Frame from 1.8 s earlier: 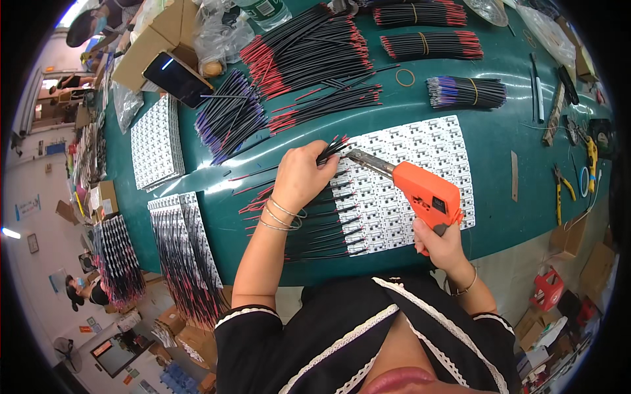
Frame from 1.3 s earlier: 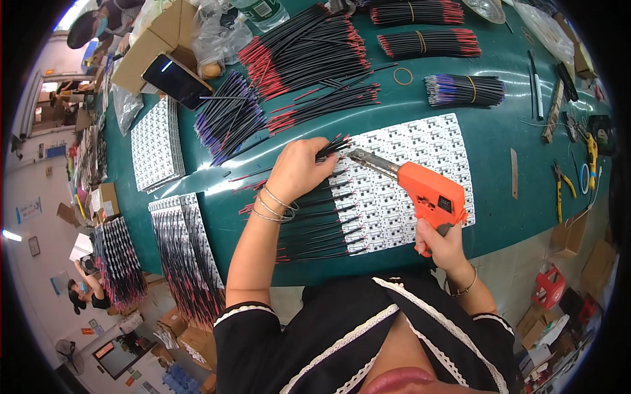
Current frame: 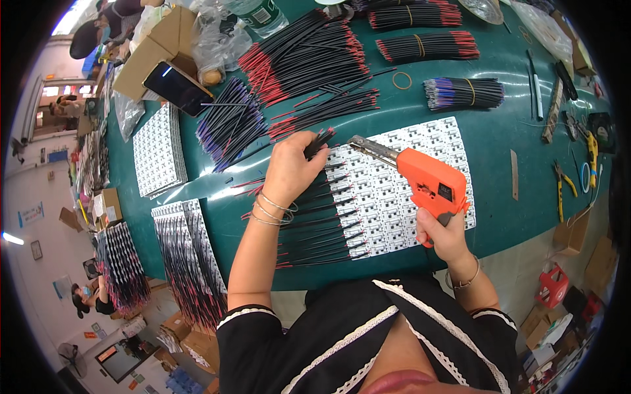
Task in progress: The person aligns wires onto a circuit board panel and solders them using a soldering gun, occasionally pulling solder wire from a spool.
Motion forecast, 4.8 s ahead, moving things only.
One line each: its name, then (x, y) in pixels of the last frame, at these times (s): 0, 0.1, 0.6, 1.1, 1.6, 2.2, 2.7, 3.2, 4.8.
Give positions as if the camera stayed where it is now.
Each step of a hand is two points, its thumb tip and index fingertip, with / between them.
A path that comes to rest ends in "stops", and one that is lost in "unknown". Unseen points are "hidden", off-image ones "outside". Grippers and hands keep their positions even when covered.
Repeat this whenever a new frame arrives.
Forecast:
orange soldering gun: (428, 177) (425, 177) (419, 179) (425, 178) (421, 179) (426, 177) (421, 181) (444, 177) (454, 275)
small bunch of black wires with red tips: (317, 145) (319, 145) (324, 148) (325, 148) (325, 148) (326, 147) (329, 146) (329, 145) (369, 239)
left hand: (325, 151)/(317, 146) (326, 152)/(318, 145) (328, 154)/(321, 148) (328, 154)/(322, 147) (328, 155)/(321, 148) (328, 154)/(321, 148) (333, 153)/(323, 148) (332, 152)/(323, 146) (375, 243)/(369, 237)
right hand: (421, 208)/(418, 202) (419, 208)/(417, 202) (411, 213)/(410, 203) (419, 209)/(417, 205) (415, 208)/(414, 206) (420, 209)/(417, 206) (415, 212)/(414, 209) (434, 208)/(427, 196) (442, 301)/(443, 294)

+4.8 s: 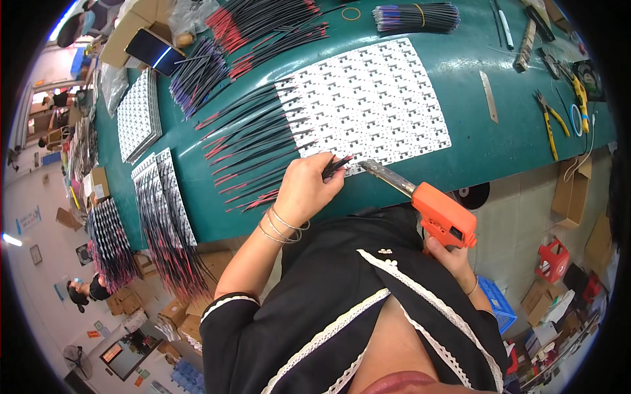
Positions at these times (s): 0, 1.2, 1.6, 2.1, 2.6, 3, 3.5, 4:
orange soldering gun: (438, 209) (429, 206) (438, 204) (432, 207) (449, 199) (444, 195) (432, 195) (427, 195)
small bunch of black wires with red tips: (333, 167) (340, 169) (340, 168) (343, 163) (345, 161) (324, 155) (325, 160) (328, 163)
left hand: (340, 171)/(334, 167) (342, 173)/(340, 167) (341, 172)/(338, 165) (343, 171)/(336, 167) (346, 169)/(338, 164) (331, 157)/(327, 149) (332, 161)/(326, 157) (335, 163)/(330, 158)
right hand: (427, 240)/(428, 234) (423, 238)/(423, 215) (427, 238)/(427, 218) (424, 238)/(425, 217) (438, 230)/(433, 214) (434, 228)/(429, 208) (422, 229)/(422, 208) (419, 227)/(418, 206)

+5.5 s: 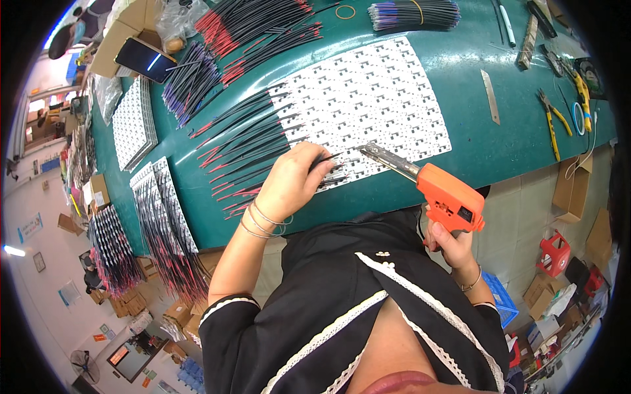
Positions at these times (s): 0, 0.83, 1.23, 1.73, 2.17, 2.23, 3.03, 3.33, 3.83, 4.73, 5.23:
orange soldering gun: (445, 192) (428, 189) (429, 188) (424, 189) (431, 190) (430, 190) (438, 191) (450, 187) (446, 180) (429, 177) (422, 177)
small bunch of black wires with red tips: (319, 162) (320, 160) (318, 161) (320, 160) (319, 160) (319, 160) (319, 161) (165, 135) (203, 128) (322, 155) (324, 154)
left hand: (329, 167)/(324, 161) (326, 159)/(325, 155) (325, 159)/(324, 156) (328, 157)/(325, 156) (327, 158)/(326, 157) (327, 158)/(326, 157) (325, 157)/(328, 154) (172, 135)/(175, 119) (211, 127)/(211, 113) (314, 158)/(319, 149) (316, 157)/(322, 148)
right hand: (435, 225)/(429, 212) (421, 220)/(419, 206) (423, 219)/(420, 208) (416, 222)/(416, 200) (423, 223)/(420, 201) (421, 225)/(419, 202) (427, 225)/(426, 207) (436, 220)/(432, 200) (432, 215)/(429, 202) (420, 213)/(417, 188) (416, 209)/(414, 194)

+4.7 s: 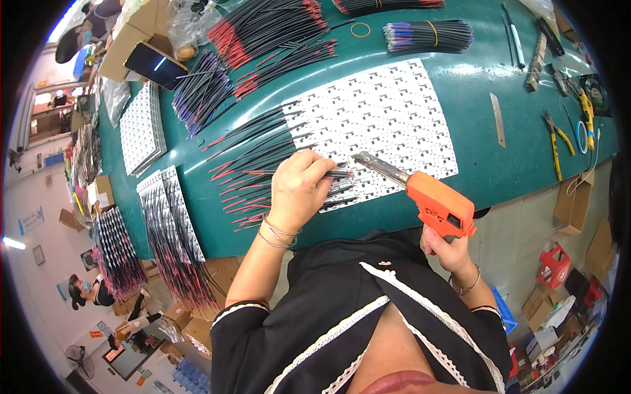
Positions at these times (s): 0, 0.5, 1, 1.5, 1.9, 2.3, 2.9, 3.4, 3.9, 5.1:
orange soldering gun: (435, 198) (428, 198) (437, 199) (430, 201) (440, 197) (443, 191) (427, 185) (423, 186) (428, 187) (432, 171)
small bunch of black wires with red tips: (333, 174) (335, 173) (337, 172) (333, 168) (333, 166) (329, 154) (323, 155) (323, 156) (323, 153) (322, 133)
left hand: (325, 176)/(331, 168) (327, 176)/(333, 167) (328, 174)/(334, 166) (327, 170)/(331, 163) (328, 168)/(331, 163) (329, 160)/(330, 153) (325, 159)/(324, 153) (325, 157)/(324, 151) (328, 154)/(326, 149) (319, 142)/(322, 135)
right hand: (425, 232)/(423, 208) (421, 229)/(420, 214) (426, 232)/(425, 209) (423, 232)/(421, 211) (430, 227)/(426, 210) (434, 220)/(427, 200) (421, 216)/(418, 202) (416, 219)/(415, 199) (422, 215)/(419, 205) (424, 201)/(423, 202)

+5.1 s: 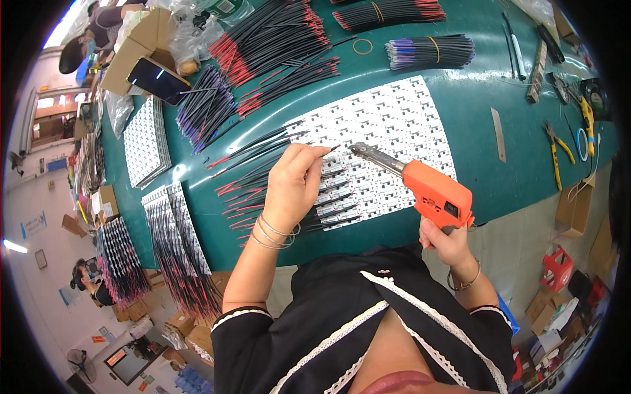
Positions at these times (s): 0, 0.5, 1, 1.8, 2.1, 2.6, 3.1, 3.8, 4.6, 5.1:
orange soldering gun: (433, 189) (423, 191) (426, 190) (431, 190) (462, 174) (462, 171) (458, 168) (477, 160) (485, 174) (437, 190)
thick bunch of black wires with red tips: (289, 84) (289, 84) (289, 84) (289, 84) (289, 84) (307, 77) (265, 46) (276, 71) (293, 172) (304, 161)
white circuit board panel: (371, 150) (371, 150) (371, 150) (371, 150) (371, 150) (371, 150) (371, 150) (371, 150) (367, 169) (365, 169)
left hand: (322, 162)/(325, 155) (327, 162)/(327, 158) (328, 162)/(329, 158) (325, 162)/(330, 161) (323, 166)/(328, 161) (296, 87)/(300, 70) (268, 60)/(266, 51) (281, 84)/(277, 80) (296, 181)/(294, 166) (310, 167)/(307, 155)
right hand: (425, 219)/(423, 219) (416, 224)/(414, 208) (419, 220)/(417, 210) (425, 219)/(421, 209) (449, 205)/(438, 188) (450, 201)/(440, 182) (446, 198)/(439, 181) (461, 190)/(451, 167) (467, 200)/(463, 175) (424, 223)/(419, 205)

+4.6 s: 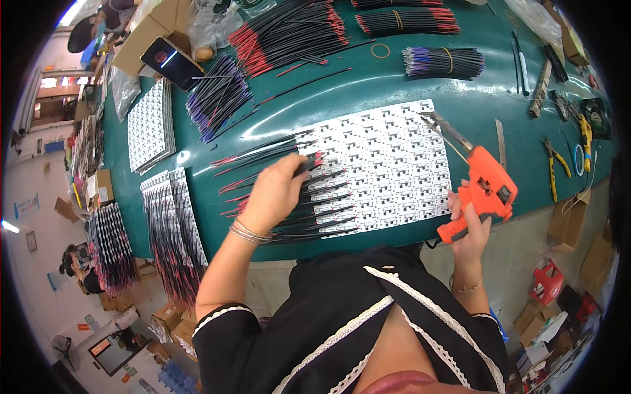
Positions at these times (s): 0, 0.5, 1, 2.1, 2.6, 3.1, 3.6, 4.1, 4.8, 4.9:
orange soldering gun: (487, 179) (442, 191) (432, 198) (424, 198) (424, 199) (431, 196) (435, 190) (425, 198) (441, 188) (442, 185)
thick bunch of black wires with red tips: (304, 165) (316, 155) (321, 158) (328, 157) (327, 153) (332, 155) (316, 132) (326, 154) stops
left hand: (306, 175)/(304, 160) (321, 163)/(318, 150) (328, 165)/(322, 158) (328, 165)/(324, 159) (330, 162)/(320, 158) (331, 164)/(324, 158) (326, 139)/(322, 130) (334, 166)/(324, 157) (333, 162)/(324, 158) (334, 159)/(326, 154)
right hand: (470, 202)/(466, 180) (428, 222)/(423, 206) (421, 228)/(416, 217) (412, 229)/(410, 213) (413, 229)/(412, 217) (420, 226)/(416, 223) (423, 219)/(417, 207) (417, 227)/(414, 224) (428, 220)/(421, 207) (428, 216)/(421, 201)

